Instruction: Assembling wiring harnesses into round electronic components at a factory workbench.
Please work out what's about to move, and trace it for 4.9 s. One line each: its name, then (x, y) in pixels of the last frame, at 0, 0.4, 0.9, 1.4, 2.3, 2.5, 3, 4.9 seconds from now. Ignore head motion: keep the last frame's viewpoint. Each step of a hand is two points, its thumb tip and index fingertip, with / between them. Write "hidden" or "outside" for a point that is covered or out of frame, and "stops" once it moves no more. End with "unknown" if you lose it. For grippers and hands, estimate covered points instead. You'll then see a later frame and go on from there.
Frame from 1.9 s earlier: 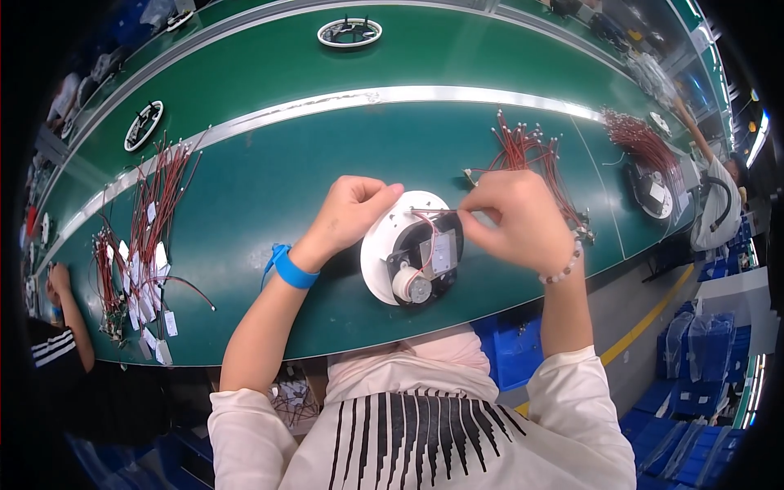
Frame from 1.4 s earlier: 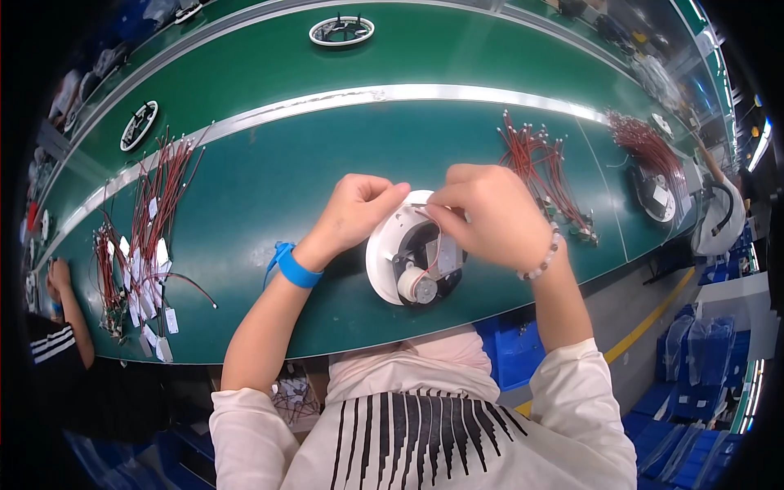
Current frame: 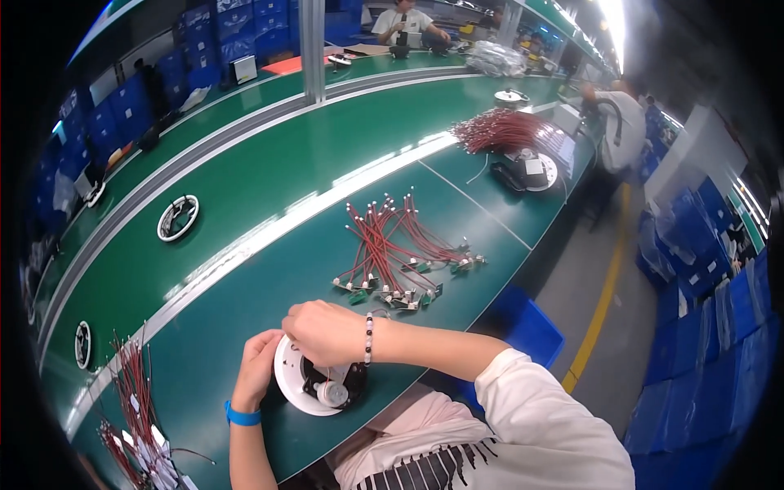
round white and black motor assembly: (316, 374) (312, 370) (316, 373) (329, 373) (349, 381) (348, 379) (330, 387) hidden
red wire with green circuit board: hidden (353, 314) (268, 357) (299, 359) (312, 367) (313, 366) hidden hidden
red wire with white tag: hidden hidden (309, 358) (313, 364) (315, 374) (307, 374) hidden hidden
left hand: (279, 334)/(293, 339) (280, 351)/(288, 355) (214, 346)/(220, 348) (273, 343)/(278, 326) (289, 357)/(305, 375) (293, 362)/(311, 373) (286, 368)/(302, 368) unknown
right hand: (308, 344)/(302, 338) (300, 350)/(296, 342) (302, 341)/(315, 334) (338, 334)/(322, 315) (340, 387)/(327, 378) (328, 381)/(312, 372) (323, 391)/(312, 381) (515, 202)/(515, 198)

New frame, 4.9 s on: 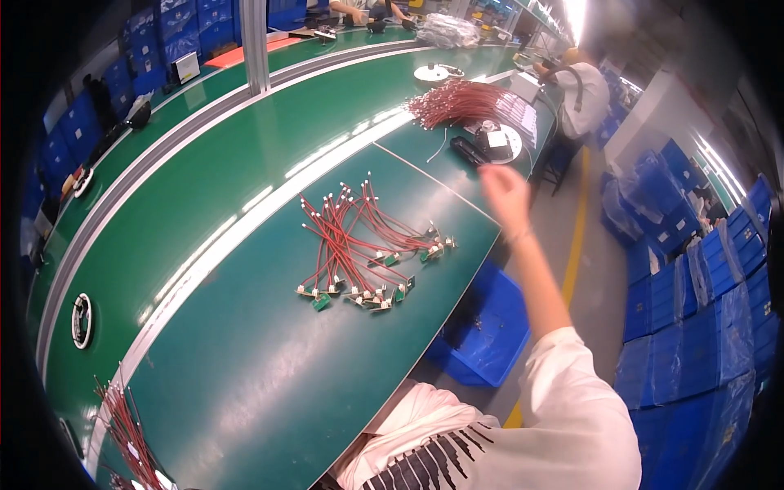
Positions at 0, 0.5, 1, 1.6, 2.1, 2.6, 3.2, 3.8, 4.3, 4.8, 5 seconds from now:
round white and black motor assembly: (497, 142) (496, 148) (507, 111) (256, 369) (243, 364) stops
red wire with white tag: hidden hidden hidden hidden hidden hidden (142, 474) hidden (286, 376) (228, 392) (221, 396)
red wire with green circuit board: hidden hidden hidden hidden hidden (380, 244) (410, 192) (408, 223) (291, 354) (377, 235) (419, 205)
right hand: (484, 180)/(483, 175) (502, 155)/(503, 162) (522, 131)/(524, 127) (276, 330)/(267, 328) (298, 302)/(286, 294) (389, 252)/(394, 245) (416, 198)/(419, 202) (410, 223)/(409, 228) (321, 380)/(324, 377) (387, 237)/(389, 237) (411, 216)/(409, 216)

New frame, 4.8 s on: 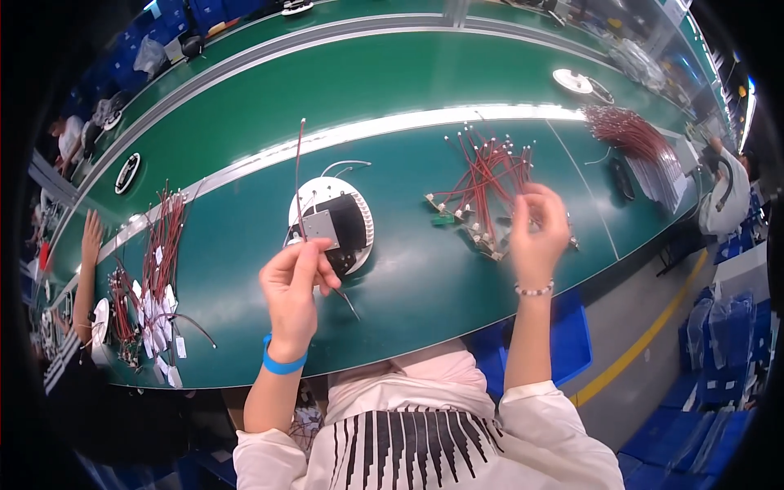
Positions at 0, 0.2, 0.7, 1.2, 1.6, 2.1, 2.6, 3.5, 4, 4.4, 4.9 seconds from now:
round white and black motor assembly: (331, 227) (331, 227) (331, 227) (331, 227) (331, 227) (331, 227) (331, 227) (331, 227) (341, 240) (344, 253) (355, 253)
red wire with white tag: (304, 239) (297, 237) (292, 234) (300, 232) (479, 227) (442, 251) (430, 248) (451, 283) (411, 259) (411, 250) (412, 202)
red wire with green circuit board: (521, 190) (572, 186) (529, 167) (527, 172) (491, 171) (585, 190) (437, 249) (455, 277) (421, 290) (419, 286) (417, 213)
left hand: (311, 245)/(330, 243) (301, 243)/(322, 238) (295, 242)/(316, 238) (305, 240)/(326, 238) (475, 242)/(471, 240) (455, 219)/(447, 228) (441, 245)/(458, 252) (452, 306)/(443, 316) (296, 174)/(318, 172) (310, 209)/(329, 203) (318, 226)/(329, 226)
right hand: (528, 197)/(530, 198) (560, 191)/(559, 190) (526, 179)/(529, 181) (523, 176)/(518, 173) (494, 188)/(490, 183) (598, 191)/(586, 193) (453, 279)/(447, 278) (474, 238)/(457, 237) (385, 196)/(384, 195) (374, 197)/(374, 202) (385, 181)/(381, 177)

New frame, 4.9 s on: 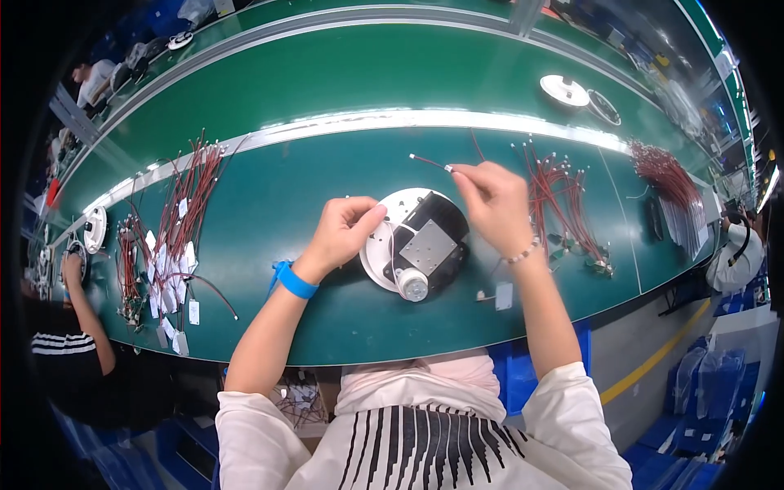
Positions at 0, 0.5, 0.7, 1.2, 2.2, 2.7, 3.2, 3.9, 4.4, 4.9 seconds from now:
round white and black motor assembly: (415, 243) (412, 251) (411, 250) (411, 254) (421, 250) (428, 245) (422, 242) (421, 243) (427, 248) (434, 247)
red wire with white tag: (484, 202) (402, 194) (400, 195) (385, 193) (391, 246) (398, 244) (427, 224) (412, 231) hidden hidden
red wire with green circuit board: (488, 214) (406, 196) (403, 197) (389, 194) (484, 258) (501, 249) (436, 223) (418, 230) (406, 237) (395, 245)
left hand: (380, 208)/(389, 210) (369, 203)/(373, 177) (369, 204)/(372, 173) (371, 208)/(380, 184) (385, 212)/(397, 233) (391, 211)/(405, 229) (389, 206)/(398, 223) (388, 206)/(402, 225) (397, 212)/(409, 233) (404, 220)/(422, 228)
right hand: (462, 176)/(457, 171) (412, 198)/(411, 196) (411, 197)/(411, 197) (401, 198)/(403, 198) (410, 253)/(411, 247) (424, 238)/(408, 221) (440, 210)/(440, 193) (429, 232)/(429, 229) (427, 230)/(436, 228) (437, 241)/(433, 233)

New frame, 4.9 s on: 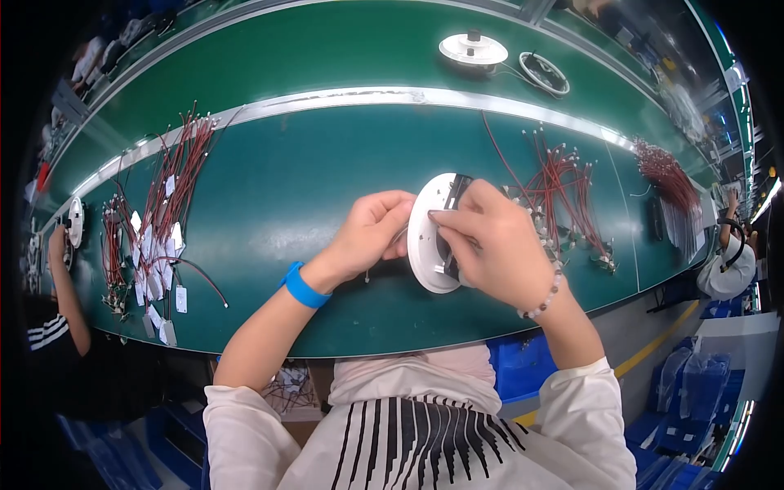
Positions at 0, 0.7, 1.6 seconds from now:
round white and black motor assembly: (443, 233) (448, 234) (445, 263)
red wire with white tag: hidden (391, 236) (384, 200)
red wire with green circuit board: (404, 229) (409, 224) (410, 209)
left hand: (414, 203)/(432, 213) (408, 213)/(420, 214) (375, 181)/(393, 150)
right hand: (451, 228)/(448, 219) (434, 196)/(438, 184) (443, 191)/(442, 206)

